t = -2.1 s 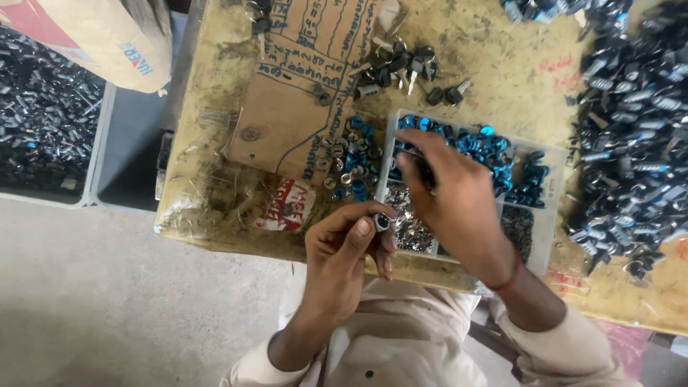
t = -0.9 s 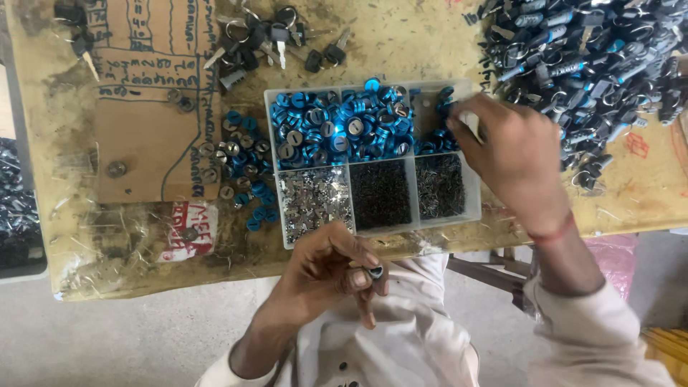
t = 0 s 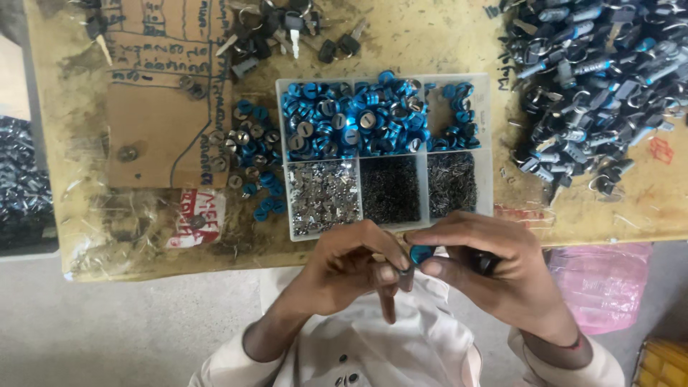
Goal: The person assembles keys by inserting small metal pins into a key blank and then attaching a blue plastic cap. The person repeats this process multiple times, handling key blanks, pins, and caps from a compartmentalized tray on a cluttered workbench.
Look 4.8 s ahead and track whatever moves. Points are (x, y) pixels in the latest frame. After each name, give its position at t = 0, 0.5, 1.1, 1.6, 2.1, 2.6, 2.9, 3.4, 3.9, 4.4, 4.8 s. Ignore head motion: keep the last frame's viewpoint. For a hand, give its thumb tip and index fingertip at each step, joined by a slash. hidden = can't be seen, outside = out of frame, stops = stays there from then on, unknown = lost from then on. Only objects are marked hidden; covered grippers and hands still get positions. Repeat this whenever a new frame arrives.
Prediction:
grey metal lock cylinder: (405, 274) (400, 272) (383, 275) (399, 276) (402, 273) (392, 270) (392, 316) hidden hidden hidden hidden
blue lock cap: (421, 255) (405, 258) (389, 273) (403, 274) (406, 271) (396, 264) (406, 316) hidden hidden hidden hidden
black-headed keys on a ring: (483, 261) (463, 254) (440, 258) (438, 266) (416, 272) (397, 278) hidden hidden hidden hidden hidden
grey metal lock cylinder: hidden hidden hidden hidden hidden hidden hidden hidden (547, 169) (476, 252) (390, 254)
black-headed keys on a ring: hidden hidden hidden hidden hidden hidden hidden hidden hidden (457, 263) (400, 273)
left hand: (392, 269)/(398, 262) (392, 275)/(397, 267) (383, 278)/(387, 233) (394, 278)/(404, 260) (396, 278)/(405, 261) (387, 268)/(395, 255) (375, 275)/(382, 236) (368, 246)/(385, 230) (391, 262)/(404, 252) (437, 291)/(446, 255) (390, 266)/(397, 261)
right hand: (427, 266)/(417, 237) (417, 259)/(405, 252) (397, 274)/(416, 247) (491, 250)/(461, 241) (403, 251)/(418, 242) (365, 322)/(386, 195) (437, 328)/(405, 298) (551, 166)/(563, 157) (574, 184)/(582, 169) (492, 251)/(516, 228) (536, 215)/(549, 201)

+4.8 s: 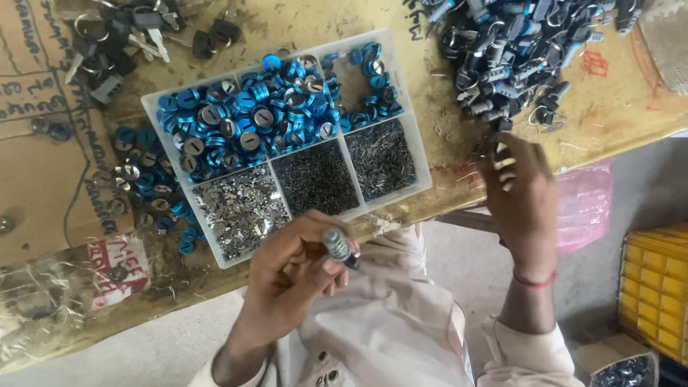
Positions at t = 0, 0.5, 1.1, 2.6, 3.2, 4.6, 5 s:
grey metal lock cylinder: (337, 244) (336, 255) (354, 304) (328, 253) hidden hidden hidden
black-headed keys on a ring: (351, 261) (343, 277) hidden (363, 265) (446, 138) (433, 139) (433, 139)
blue lock cap: hidden (480, 156) (417, 199) hidden hidden hidden hidden
left hand: (339, 257)/(346, 249) (328, 271)/(339, 260) (345, 310)/(351, 294) (315, 266)/(316, 231) (264, 232)/(256, 219) (265, 227)/(255, 211) (264, 225)/(246, 227)
right hand: (486, 158)/(496, 141) (502, 156)/(487, 157) (422, 213)/(407, 184) (374, 256)/(375, 229) (451, 145)/(451, 128) (358, 182)/(356, 182) (356, 189)/(353, 180)

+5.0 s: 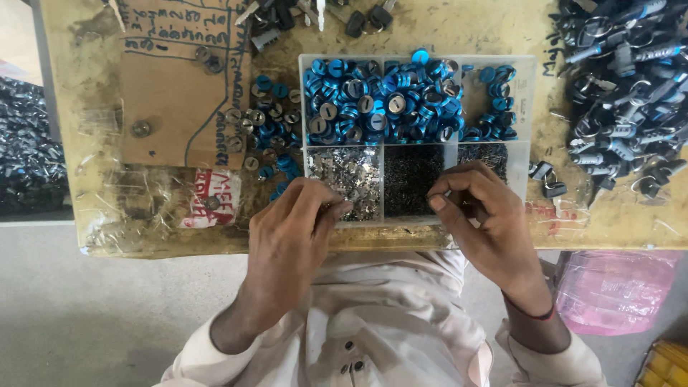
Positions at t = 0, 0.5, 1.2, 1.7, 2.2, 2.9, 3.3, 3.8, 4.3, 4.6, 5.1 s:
grey metal lock cylinder: hidden hidden hidden hidden hidden hidden hidden hidden hidden (579, 166) (440, 243)
black-headed keys on a ring: (548, 180) (548, 180) (548, 180) (548, 180) (548, 180) (548, 180) (548, 180) (548, 180) (557, 180) (561, 180) (484, 264)
small silver shutter plate: hidden (341, 197) (414, 218) (422, 229) (420, 229) (427, 234) (428, 239) (412, 237) (415, 262) (426, 260) (442, 263)
left hand: (347, 208)/(332, 204) (346, 206)/(336, 197) (403, 230)/(415, 200) (412, 237)/(418, 211) (408, 234)/(416, 222) (416, 238)/(423, 227) (416, 241)/(423, 230) (406, 256)/(411, 245) (405, 265)/(413, 259) (418, 262)/(427, 252) (427, 266)/(435, 257)
right hand: (438, 202)/(439, 193) (434, 195)/(437, 186) (443, 225)/(433, 221) (433, 231)/(427, 223) (479, 206)/(484, 192) (437, 247)/(448, 234) (432, 244)/(449, 233) (423, 257)/(424, 248) (530, 196)/(525, 178) (554, 183)/(572, 166) (463, 262)/(475, 238)

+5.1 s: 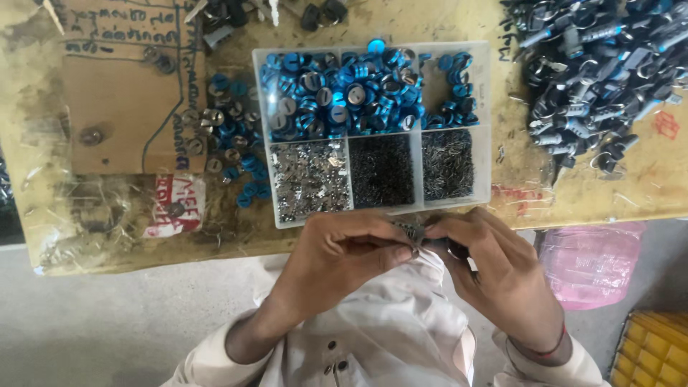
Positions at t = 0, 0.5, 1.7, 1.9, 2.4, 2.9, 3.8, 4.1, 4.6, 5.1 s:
grey metal lock cylinder: (412, 232) (404, 246) (403, 235) (410, 237) (423, 229) (412, 247) (399, 240) (392, 232) hidden hidden
black-headed keys on a ring: (454, 248) (428, 255) (501, 172) stops
small silver shutter plate: (415, 252) (406, 261) (405, 250) (408, 249) (401, 239) (404, 245) hidden hidden hidden hidden
left hand: (400, 256)/(408, 246) (393, 262)/(401, 249) (391, 256)/(398, 238) (394, 253)/(401, 235) (386, 241)/(397, 234) (392, 248)/(395, 245) (392, 243)/(395, 234) (397, 249)/(391, 218) (385, 245)/(387, 225) (393, 255)/(398, 244)
right hand: (437, 249)/(445, 225) (443, 261)/(428, 232) (529, 189)/(528, 156) (428, 260)/(436, 220) (437, 228)/(422, 207) (418, 241)/(418, 226) (412, 240)/(411, 227) (390, 251)/(398, 212) (423, 137)/(427, 123) (418, 142)/(424, 125)

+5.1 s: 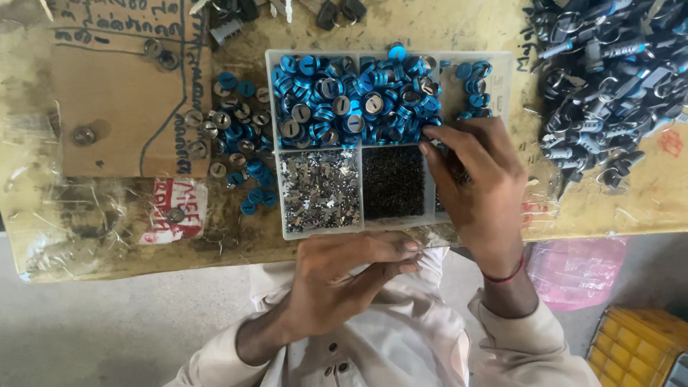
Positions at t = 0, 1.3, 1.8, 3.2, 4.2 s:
grey metal lock cylinder: hidden hidden (420, 244) (453, 298) (457, 282)
blue lock cap: (427, 137) (424, 279) (434, 246) (474, 308) (478, 290)
left hand: (398, 263)/(404, 254) (416, 272)/(439, 251) (424, 264)/(439, 222) (373, 267)/(370, 271) (325, 277)/(336, 264)
right hand: (428, 149)/(437, 132) (436, 277)/(436, 204) (442, 251)/(432, 179) (490, 314)/(498, 213) (492, 290)/(494, 196)

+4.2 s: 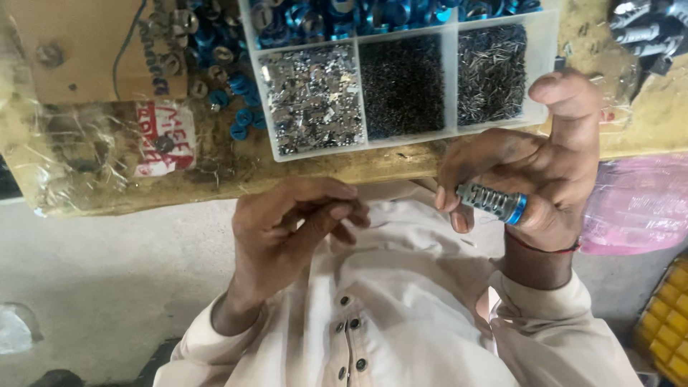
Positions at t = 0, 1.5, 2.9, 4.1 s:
grey metal lock cylinder: (489, 201) (439, 213) (432, 236) (416, 212)
blue lock cap: (517, 209) (449, 224) (451, 242) (427, 214)
left hand: (338, 210)/(347, 194) (408, 212)/(416, 187) (438, 254)/(447, 218) (417, 231)/(423, 197)
right hand: (536, 205)/(545, 84) (452, 236)/(502, 137) (462, 253)/(478, 122) (435, 216)/(454, 109)

